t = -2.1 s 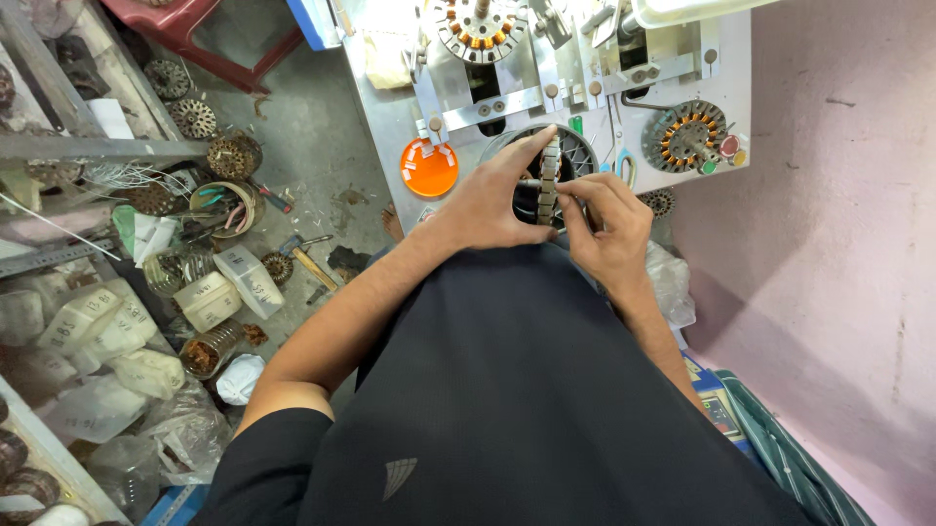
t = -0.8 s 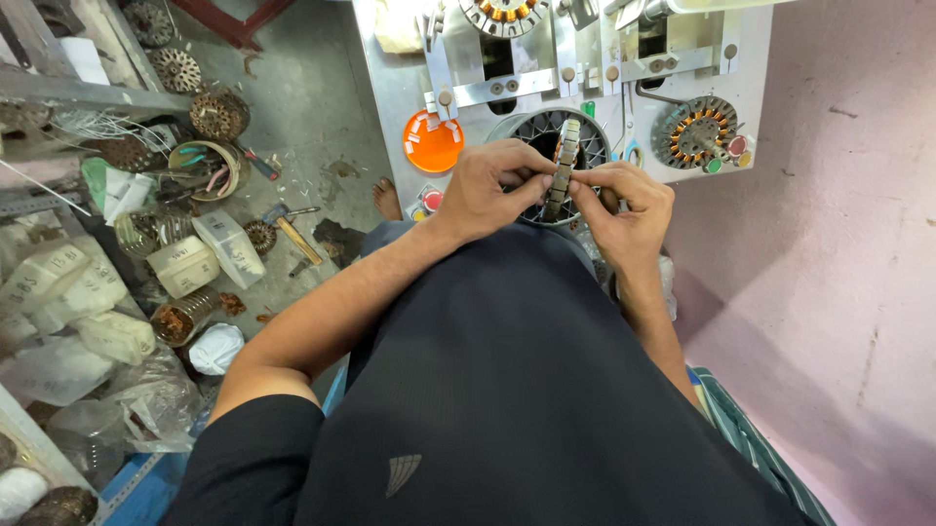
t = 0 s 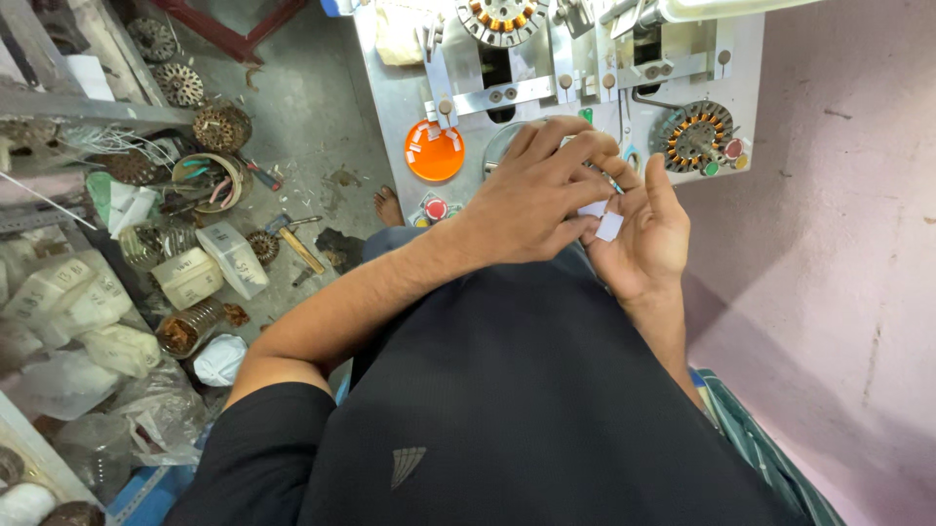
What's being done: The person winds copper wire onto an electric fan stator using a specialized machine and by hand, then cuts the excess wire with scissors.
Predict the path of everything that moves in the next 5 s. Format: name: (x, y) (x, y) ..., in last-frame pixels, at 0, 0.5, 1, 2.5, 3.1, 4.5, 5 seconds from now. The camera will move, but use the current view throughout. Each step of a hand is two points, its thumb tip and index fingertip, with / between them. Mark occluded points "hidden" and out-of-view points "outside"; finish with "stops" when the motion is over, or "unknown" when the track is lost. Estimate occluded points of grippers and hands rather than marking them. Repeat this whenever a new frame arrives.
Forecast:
copper-wound stator with white slot insulation: (576, 154) (576, 154) (576, 154) (587, 173) (579, 177) hidden hidden
small white insulation paper: (592, 209) (588, 204) (600, 201) (590, 184) (588, 181) hidden hidden
small white insulation paper: (610, 226) hidden hidden hidden hidden hidden (621, 185)
left hand: (593, 228)/(605, 199) (595, 185)/(603, 169) (592, 207)/(594, 191) (581, 214)/(591, 122) (565, 183)/(569, 169) (619, 218)/(624, 209) (619, 179)/(624, 164)
right hand: (663, 159)/(599, 156) (591, 212)/(604, 209) (604, 203)/(613, 198) (599, 183)/(602, 176) (595, 187)/(600, 173) (592, 230)/(637, 122) (611, 200)/(624, 198)

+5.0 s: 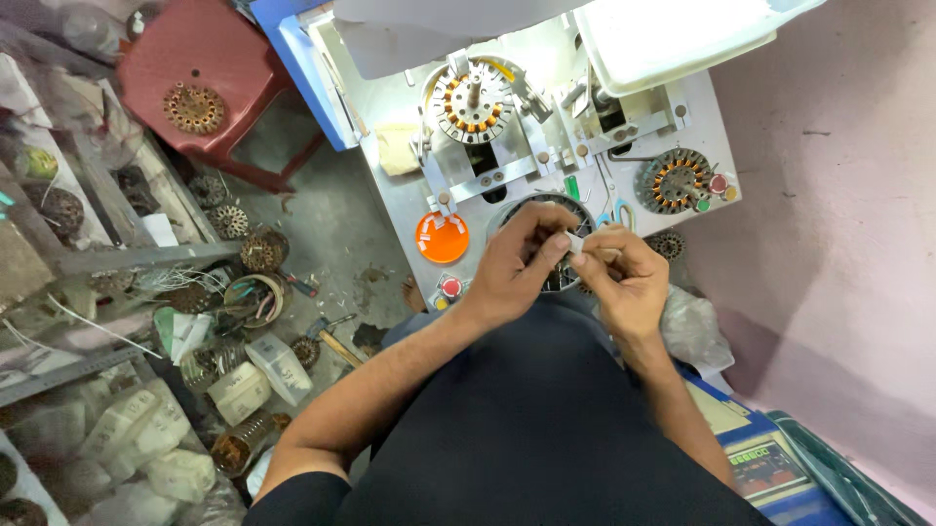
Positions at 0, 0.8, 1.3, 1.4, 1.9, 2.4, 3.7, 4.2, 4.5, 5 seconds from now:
shiny partly wound stator: (472, 104) (472, 104) (472, 104) (472, 104) (472, 104) (472, 104) (472, 104) (497, 139) (490, 142) (489, 137)
small white insulation paper: (575, 243) (565, 270) (578, 251) (580, 249) (571, 252) (563, 256) (562, 243) hidden hidden hidden
left hand: (566, 239)/(567, 226) (559, 279)/(552, 274) (567, 293)/(565, 226) (579, 302)/(551, 204) (569, 289)/(556, 207) (553, 267)/(543, 246) (544, 243)/(546, 233) (515, 171)/(488, 132) (507, 160)/(464, 127) (500, 158)/(465, 124)
right hand: (576, 256)/(586, 252) (570, 275)/(569, 269) (587, 260)/(591, 242) (590, 258)/(592, 241) (578, 256)/(581, 244) (575, 254)/(573, 244) (563, 241)/(569, 233) (567, 242)/(571, 236) stops

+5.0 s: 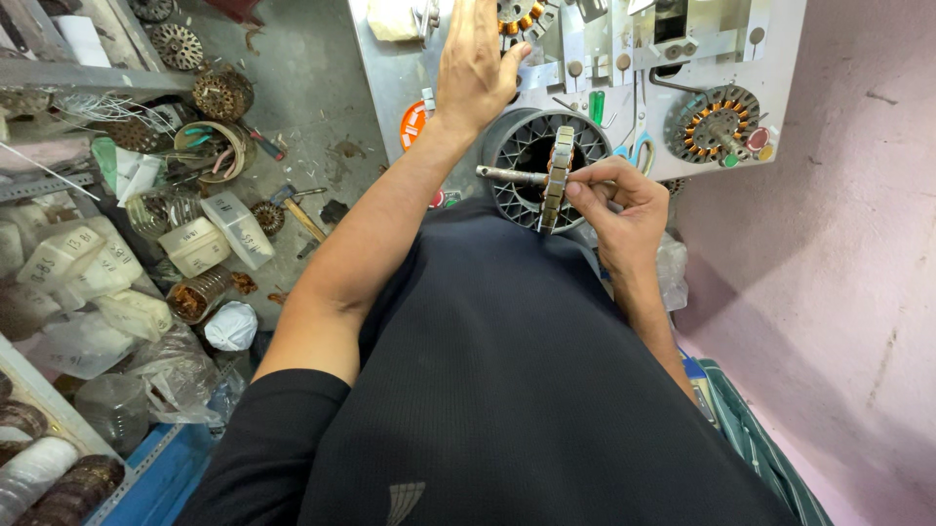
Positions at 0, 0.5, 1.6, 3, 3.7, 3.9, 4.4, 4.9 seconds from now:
copper-wound stator with white slot insulation: (557, 178) (556, 180) (540, 177) (562, 180) (694, 215) (752, 248) (841, 311) (807, 215)
copper-wound stator with blue-grey rim: (714, 124) (714, 124) (714, 124) (714, 124) (714, 124) (714, 124) (734, 149) (755, 165)
shiny partly wound stator: (518, 13) (514, 8) hidden outside stops
left hand: (525, 47)/outside (523, 33)/outside (533, 185)/(537, 169) (518, 195)/(524, 168) (676, 244)/(676, 218) (827, 249)/(785, 221) (784, 188)/(800, 174) (868, 203)/(876, 181)
right hand: (568, 186)/(575, 181) (566, 186)/(574, 181) (564, 188)/(568, 178) (665, 200)/(660, 191) (692, 211)/(680, 211) (766, 257)/(751, 265) (832, 332)/(815, 335) (803, 231)/(788, 240)

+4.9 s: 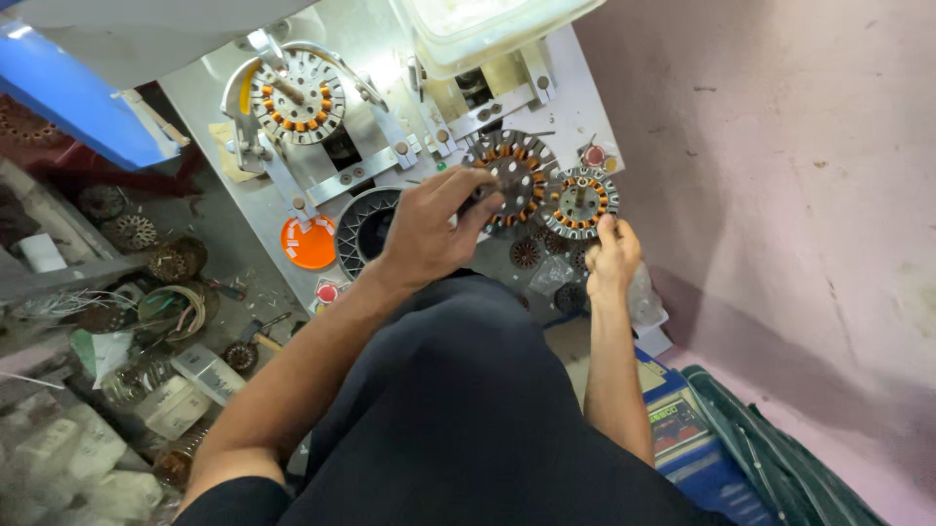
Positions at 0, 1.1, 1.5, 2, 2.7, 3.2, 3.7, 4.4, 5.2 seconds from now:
copper-wound stator with white slot insulation: (579, 203) (491, 151) stops
copper-wound stator with blue-grey rim: (507, 178) (365, 235) (364, 225) (357, 233) (350, 234) (343, 307) (365, 273) (348, 241) (334, 238)
left hand: (498, 203)/(490, 183) (331, 290)/(311, 261) (312, 292)/(301, 256) (305, 290)/(280, 245) (321, 275)/(312, 255) (239, 371)/(225, 359) (104, 313)/(118, 313) (136, 335)/(200, 348) (259, 253)/(253, 249)
right hand: (608, 213)/(601, 225) outside (340, 278)/(346, 256) (327, 260)/(334, 262) outside (287, 388)/(306, 244) (305, 358)/(287, 250) (310, 309)/(278, 220) (295, 266)/(278, 235)

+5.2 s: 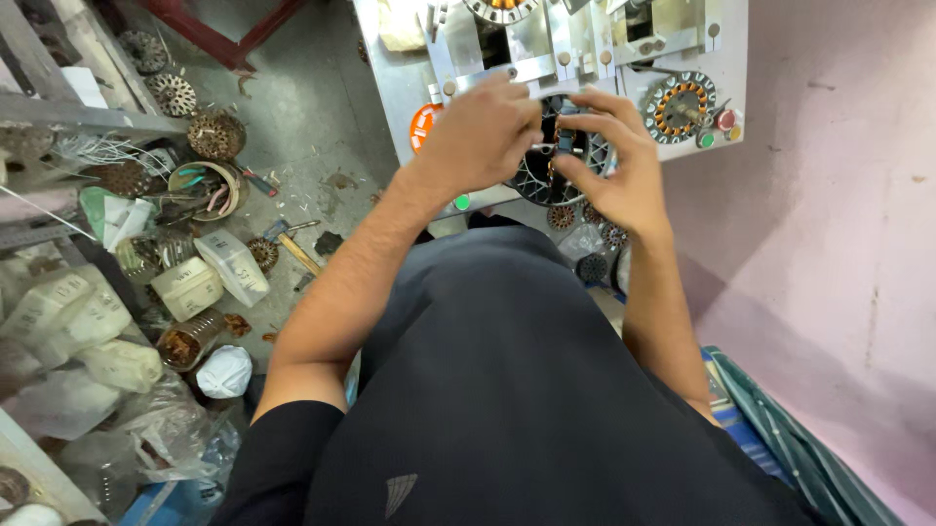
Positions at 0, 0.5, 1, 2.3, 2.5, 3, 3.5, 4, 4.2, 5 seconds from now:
copper-wound stator with blue-grey rim: (563, 146) (561, 151) (559, 155) (569, 149) (563, 148) (564, 151) (575, 163) (587, 143) (583, 143) hidden
left hand: (537, 135)/(529, 129) (579, 109)/(563, 106) (525, 135)/(513, 137) (539, 144)/(536, 145) (537, 140)/(536, 144) (525, 132)/(524, 138) (593, 140)/(589, 129) (594, 173)/(592, 160) (584, 171)/(583, 160) (582, 160)/(582, 152)
right hand: (559, 160)/(566, 121) (559, 135)/(571, 124) (576, 160)/(583, 151) (578, 166)/(584, 161) (587, 155)/(596, 150) (596, 148)/(603, 142) (629, 150)/(635, 139) (658, 149)/(677, 145) (663, 151)/(680, 149) (601, 157)/(606, 152)

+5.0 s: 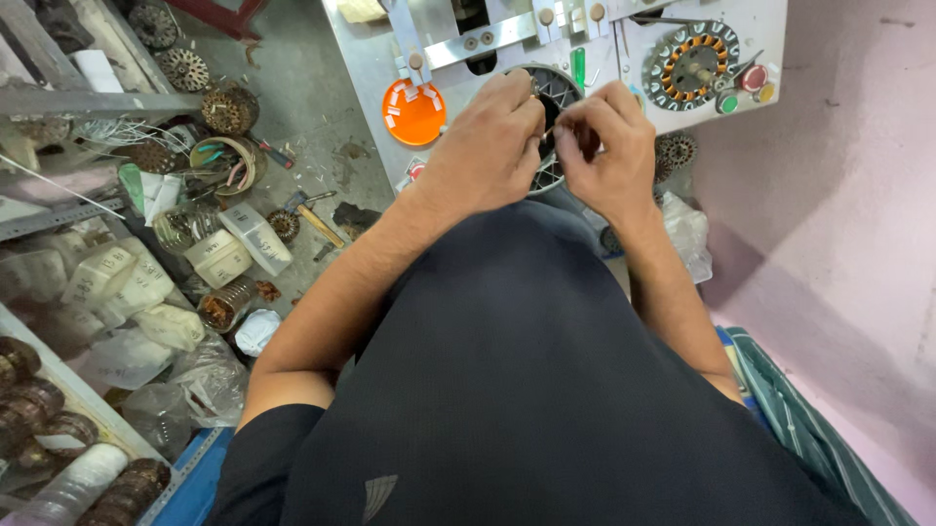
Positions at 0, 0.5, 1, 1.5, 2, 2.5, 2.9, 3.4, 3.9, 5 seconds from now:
left hand: (531, 141)/(530, 132) (535, 147)/(528, 137) (534, 150)/(527, 141) (529, 148)/(526, 140) (525, 148)/(522, 142) (527, 140)/(521, 119) (479, 12)/outside (473, 2)/outside outside (528, 152)/(523, 150)
right hand: (560, 135)/(562, 131) (557, 141)/(559, 132) (557, 148)/(563, 142) (558, 147)/(561, 142) (554, 145)/(555, 142) (557, 155)/(560, 146) (573, 142)/(580, 139) (575, 144)/(582, 141) (575, 145)/(581, 142) (565, 168)/(571, 163)

